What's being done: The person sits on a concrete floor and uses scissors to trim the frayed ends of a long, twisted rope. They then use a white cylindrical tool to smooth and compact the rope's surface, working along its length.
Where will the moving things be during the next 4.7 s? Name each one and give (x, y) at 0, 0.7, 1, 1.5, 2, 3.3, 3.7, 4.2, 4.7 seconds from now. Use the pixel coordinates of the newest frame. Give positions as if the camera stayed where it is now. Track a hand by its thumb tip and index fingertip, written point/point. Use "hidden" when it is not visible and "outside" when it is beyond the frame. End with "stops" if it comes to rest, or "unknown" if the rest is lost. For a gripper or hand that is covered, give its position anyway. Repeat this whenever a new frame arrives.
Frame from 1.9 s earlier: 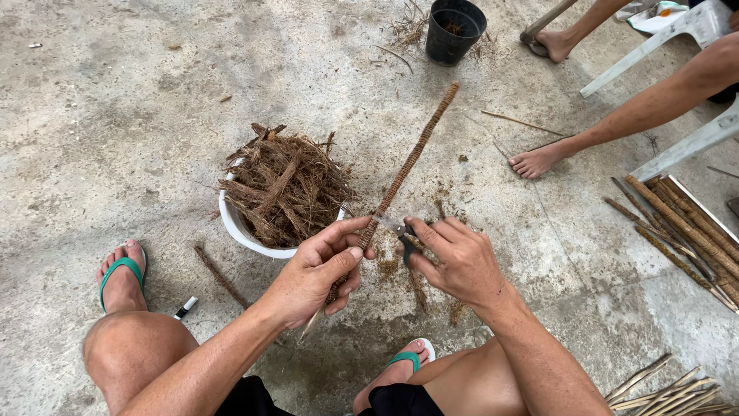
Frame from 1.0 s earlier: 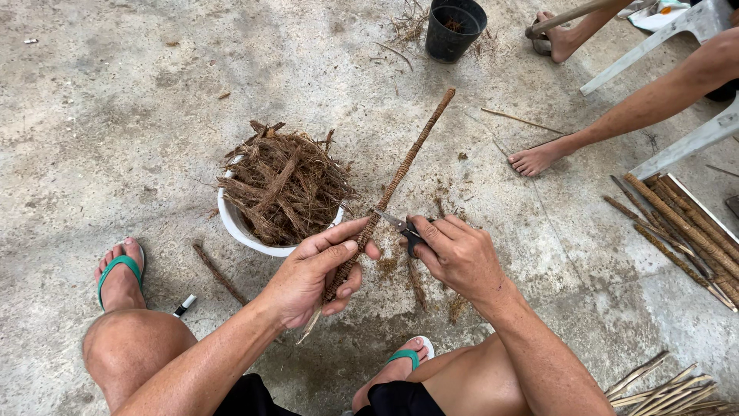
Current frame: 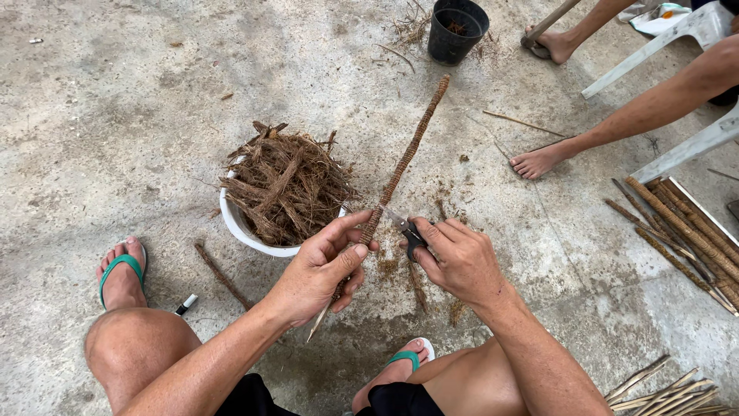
brown fibre-wrapped stick: (382, 205) (381, 205) (380, 203) (377, 201) (374, 198) (374, 191) (379, 193) (378, 203) (374, 199)
black-handled scissors: (408, 228) (406, 230) (402, 233) (397, 233) (406, 228) (390, 243) (390, 240) (392, 242) (402, 234)
left hand: (364, 249)/(370, 214) (364, 249)/(369, 211) (362, 246)/(367, 210) (360, 245)/(364, 209) (350, 232)/(363, 217) (346, 236)/(359, 211) (353, 240)/(365, 215) (355, 242)/(366, 219) (350, 236)/(363, 213)
right hand: (416, 252)/(413, 217) (414, 251)/(410, 216) (410, 263)/(404, 217) (405, 252)/(402, 219) (406, 258)/(412, 211) (402, 271)/(396, 231) (402, 268)/(395, 226) (406, 268)/(397, 228) (410, 265)/(404, 220)

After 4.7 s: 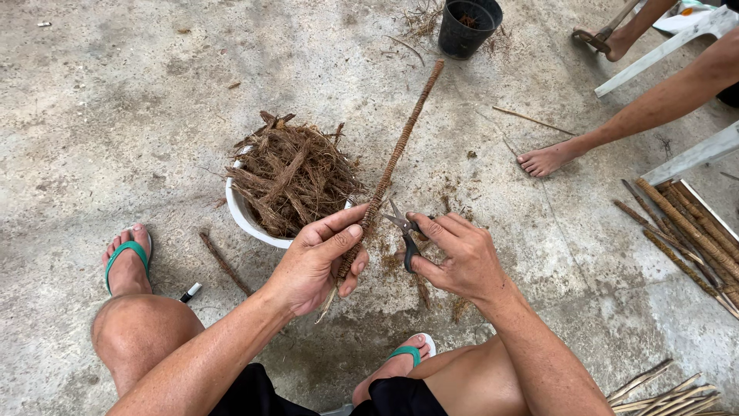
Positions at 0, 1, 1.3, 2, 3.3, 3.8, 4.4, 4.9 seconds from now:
brown fibre-wrapped stick: (380, 192) (384, 192) (385, 190) (386, 190) (397, 191) (394, 180) stops
black-handled scissors: (408, 228) (398, 235) (405, 224) (403, 226) (420, 209) (416, 214) stops
left hand: (356, 229)/(369, 206) (357, 230)/(372, 211) (355, 231)/(372, 213) (356, 229)/(375, 213) (366, 241)/(380, 217) (361, 235)/(373, 209) stops
right hand: (415, 259)/(410, 213) (408, 254)/(402, 220) (408, 255)/(412, 210) (406, 246)/(408, 215) (424, 230)/(430, 200) (419, 242)/(424, 203) stops

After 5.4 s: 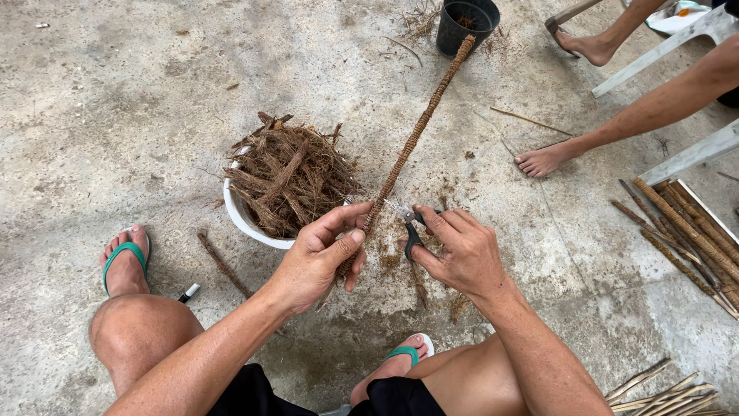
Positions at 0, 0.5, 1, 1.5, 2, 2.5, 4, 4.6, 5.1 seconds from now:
brown fibre-wrapped stick: (393, 176) (395, 181) (400, 183) (403, 188) (408, 190) (404, 194) (410, 198) (299, 163) (276, 207)
black-handled scissors: (411, 217) (412, 215) (422, 206) (424, 209) (450, 189) (445, 191) (462, 182) (402, 229) (404, 220)
left hand: (361, 233)/(371, 208) (362, 238)/(373, 210) (365, 239)/(377, 213) (367, 243)/(380, 217) (367, 244)/(381, 220) (365, 244)/(382, 223) (367, 246)/(383, 225) (351, 228)/(351, 214) (345, 224)/(352, 211)
right hand: (415, 246)/(417, 208) (417, 244)/(420, 206) (418, 235)/(433, 194) (429, 227)/(433, 195) (435, 214)/(458, 179) (437, 209)/(453, 183) (453, 198)/(468, 171) (390, 254)/(396, 218) (403, 237)/(407, 209)

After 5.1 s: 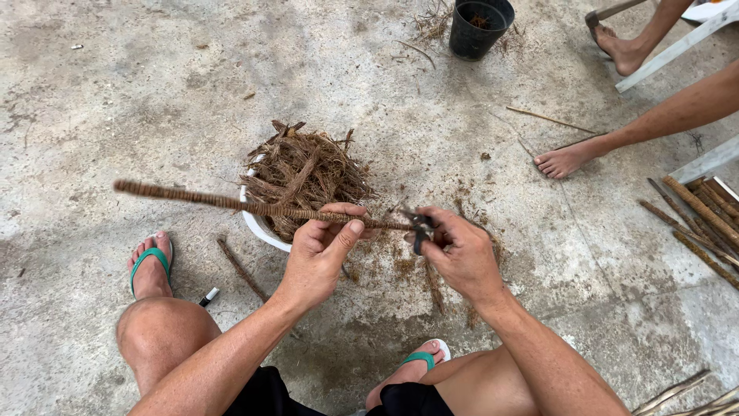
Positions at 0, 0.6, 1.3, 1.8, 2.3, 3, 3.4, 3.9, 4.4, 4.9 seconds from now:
brown fibre-wrapped stick: (291, 213) (295, 248) (298, 255) (302, 251) (307, 256) (320, 265) (333, 278) stops
black-handled scissors: (417, 223) (392, 238) (394, 240) (390, 241) (397, 237) (384, 257) (388, 261) (393, 263) (385, 278) (386, 277)
left hand: (358, 228)/(365, 215) (360, 234)/(354, 217) (364, 239)/(357, 222) (363, 237)/(355, 221) (367, 237)/(358, 225) (360, 242)/(356, 222) (363, 248)/(355, 205) (361, 243)/(354, 198) (359, 247)/(360, 199) (361, 246)/(360, 199)
right hand: (416, 241)/(420, 212) (397, 269)/(403, 228) (406, 262)/(402, 228) (396, 272)/(401, 233) (405, 260)/(404, 225) (390, 288)/(389, 247) (395, 293)/(388, 258) (400, 285)/(391, 265) (387, 315)/(382, 269) (392, 301)/(380, 272)

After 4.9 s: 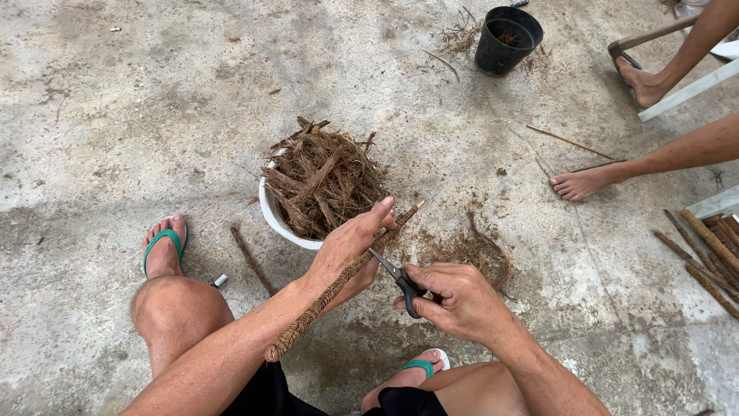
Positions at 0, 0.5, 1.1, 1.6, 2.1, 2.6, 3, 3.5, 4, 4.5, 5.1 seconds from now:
brown fibre-wrapped stick: (351, 270) (349, 261) (362, 270) (365, 270) (375, 271) (384, 259) (384, 257) (385, 258) (389, 253) (393, 244) (398, 223)
black-handled scissors: (402, 280) (401, 276) (401, 286) (415, 289) (415, 294) (421, 292) (409, 295) (411, 292) (411, 286) (415, 267) (401, 255)
left hand: (379, 246)/(386, 199) (380, 244)/(388, 199) (379, 264)/(408, 217) (377, 262)/(407, 227) (390, 271)/(414, 254) (395, 282)/(393, 273) (393, 279)/(399, 270) (390, 274)/(402, 259) (383, 272)/(388, 268) (385, 274)/(401, 260) (395, 271)/(398, 253)
right hand: (406, 303)/(397, 274) (407, 300)/(396, 274) (403, 319)/(394, 277) (412, 326)/(403, 284) (421, 332)/(405, 297) (415, 328)/(402, 284) (404, 336)/(393, 292) (409, 331)/(396, 294) (407, 327)/(395, 290) (404, 304)/(401, 259) (383, 286)/(386, 249)

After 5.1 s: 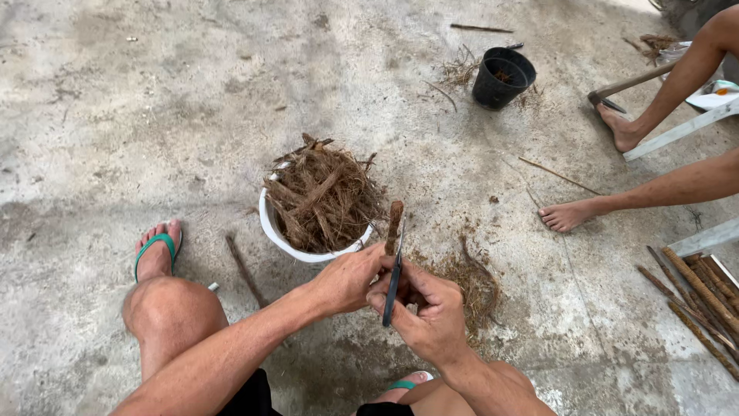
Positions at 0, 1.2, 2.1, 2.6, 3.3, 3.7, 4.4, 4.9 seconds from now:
brown fibre-wrapped stick: (391, 240) (380, 236) (377, 233) (376, 237) (364, 221) (372, 226) (371, 228) (359, 210)
black-handled scissors: (396, 270) (391, 255) (385, 256) (389, 252) (393, 260) (378, 266) (382, 260) (378, 264)
left hand: (387, 287)/(390, 270) (379, 281)/(369, 262) (381, 295)/(382, 261) (363, 281)/(359, 260) (363, 277)/(358, 260) (370, 274)/(357, 251) (376, 265)/(355, 251) (372, 268)/(351, 248)
right hand: (377, 299)/(381, 264) (379, 285)/(374, 263) (373, 286)/(367, 261) (377, 281)/(374, 260) (380, 288)/(377, 265) (366, 292)/(362, 271) (372, 283)/(362, 272) (365, 289)/(360, 274)

